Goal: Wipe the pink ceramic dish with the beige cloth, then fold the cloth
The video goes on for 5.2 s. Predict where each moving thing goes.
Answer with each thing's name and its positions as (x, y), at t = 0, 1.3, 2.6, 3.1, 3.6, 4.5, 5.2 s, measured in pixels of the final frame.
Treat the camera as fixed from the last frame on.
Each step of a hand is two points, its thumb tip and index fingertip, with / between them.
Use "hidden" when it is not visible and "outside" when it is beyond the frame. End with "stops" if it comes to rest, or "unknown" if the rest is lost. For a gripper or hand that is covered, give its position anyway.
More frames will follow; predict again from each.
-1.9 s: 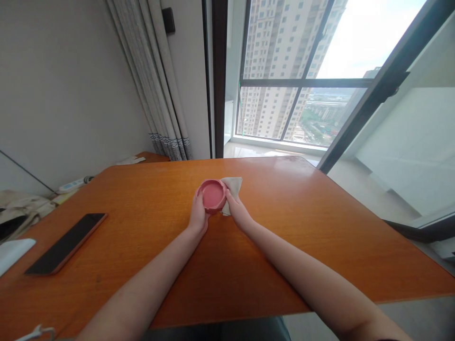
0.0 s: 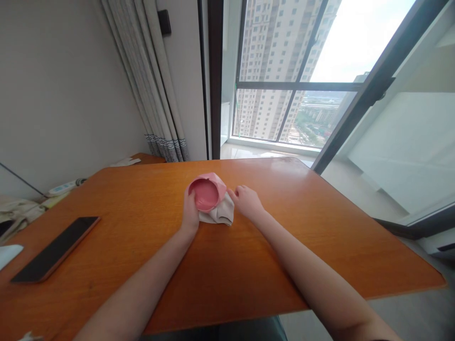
pink ceramic dish: (207, 192) (279, 183) stops
beige cloth: (220, 211) (216, 207) (204, 212) (210, 216) (208, 216) (208, 213) (203, 212)
left hand: (194, 190)/(196, 186) (222, 226)/(223, 225) (181, 188)/(182, 192) (181, 209)/(182, 201) (180, 201)/(180, 205) (195, 210)/(195, 198) (185, 219)/(174, 218)
right hand: (224, 192)/(229, 198) (290, 181)/(288, 179) (235, 189)/(235, 183) (242, 195)/(242, 186) (240, 206)/(241, 196) (243, 211)/(241, 202) (220, 209)/(224, 197)

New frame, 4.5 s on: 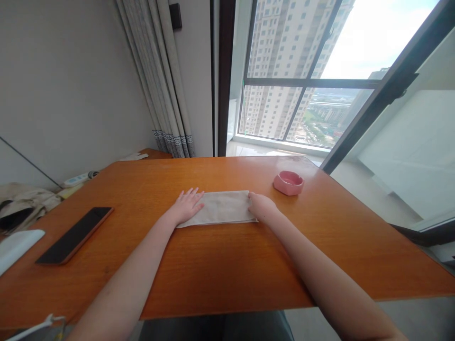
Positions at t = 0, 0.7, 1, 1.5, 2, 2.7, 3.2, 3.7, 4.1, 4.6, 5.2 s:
beige cloth: (218, 207) (214, 206) (211, 205) (211, 204) (220, 205) (223, 205) (240, 204) (308, 216) (315, 218) stops
left hand: (204, 205)/(204, 193) (195, 212)/(185, 211) (194, 208)/(188, 195) (194, 188)/(189, 175) (223, 220)/(225, 206) (240, 218)/(240, 217) (228, 214)/(231, 199) (233, 225)/(236, 211) (233, 223)/(236, 212) (225, 208)/(227, 206) (226, 208)/(228, 207)
right hand: (252, 208)/(249, 198) (229, 204)/(233, 193) (226, 204)/(230, 190) (221, 211)/(223, 196) (236, 199)/(232, 193) (239, 193)/(238, 188) (221, 208)/(219, 196) (274, 220)/(277, 203) (264, 216)/(261, 197) (225, 206)/(215, 201) (226, 207)/(216, 199)

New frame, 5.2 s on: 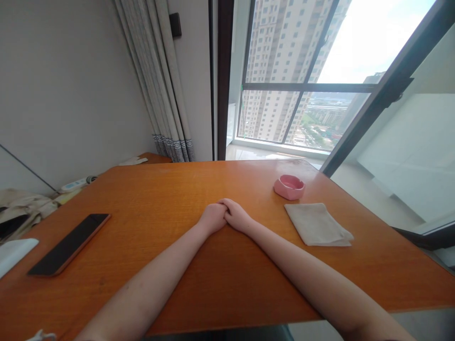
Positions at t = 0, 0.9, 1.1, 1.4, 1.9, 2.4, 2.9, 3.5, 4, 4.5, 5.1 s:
pink ceramic dish: (289, 187) (240, 190) (223, 198) (163, 189) (146, 196) stops
beige cloth: (318, 224) (318, 224) (318, 224) (318, 224) (303, 223) (233, 231) (177, 239) (126, 238) stops
left hand: (226, 214)/(228, 213) (229, 214)/(235, 198) (223, 219)/(223, 211) (173, 203)/(167, 198) (157, 205)/(151, 201) (220, 217)/(225, 207) (182, 241)/(188, 223) (196, 209)/(198, 208) (230, 206)/(231, 207) (230, 206)/(231, 207) (161, 195)/(156, 194)
right hand: (226, 213)/(216, 204) (241, 204)/(245, 203) (225, 217)/(225, 211) (267, 194)/(262, 188) (293, 203)/(294, 204) (235, 201)/(233, 199) (251, 198)/(247, 196) (237, 198)/(235, 199) (231, 201)/(230, 202) (231, 202)/(230, 203) (232, 202)/(228, 200)

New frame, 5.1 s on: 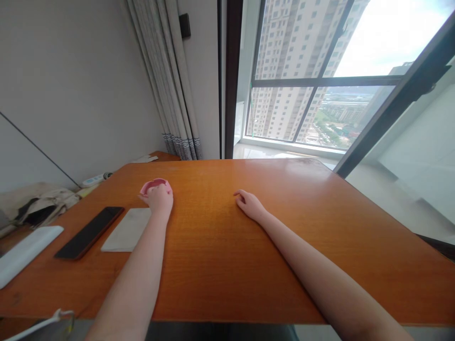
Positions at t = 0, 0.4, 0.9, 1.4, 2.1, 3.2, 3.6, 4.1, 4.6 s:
pink ceramic dish: (154, 190) (211, 186) (228, 197) (228, 198) hidden (223, 197) (218, 188) stops
beige cloth: (129, 230) (129, 230) (129, 230) (142, 226) (228, 219) (227, 199) (225, 196) (224, 202) (221, 205)
left hand: (169, 191)/(164, 189) (219, 196)/(217, 192) (236, 212)/(236, 206) (132, 214)/(133, 206) (230, 203)/(227, 196) (222, 193)/(217, 186) (215, 190)/(212, 193) (215, 192)/(213, 181) (214, 194)/(212, 181)
right hand: (237, 199)/(234, 197) (245, 186)/(241, 187) (246, 185)/(242, 185) (244, 187)/(241, 185) (231, 192)/(224, 195) (223, 210)/(226, 208) (225, 204)/(225, 207) (225, 206)/(225, 209) (222, 209)/(222, 211)

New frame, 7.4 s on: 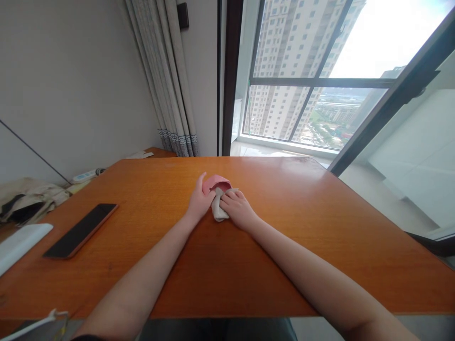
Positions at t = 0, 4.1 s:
left hand: (215, 192)/(208, 176) (211, 180)/(207, 178)

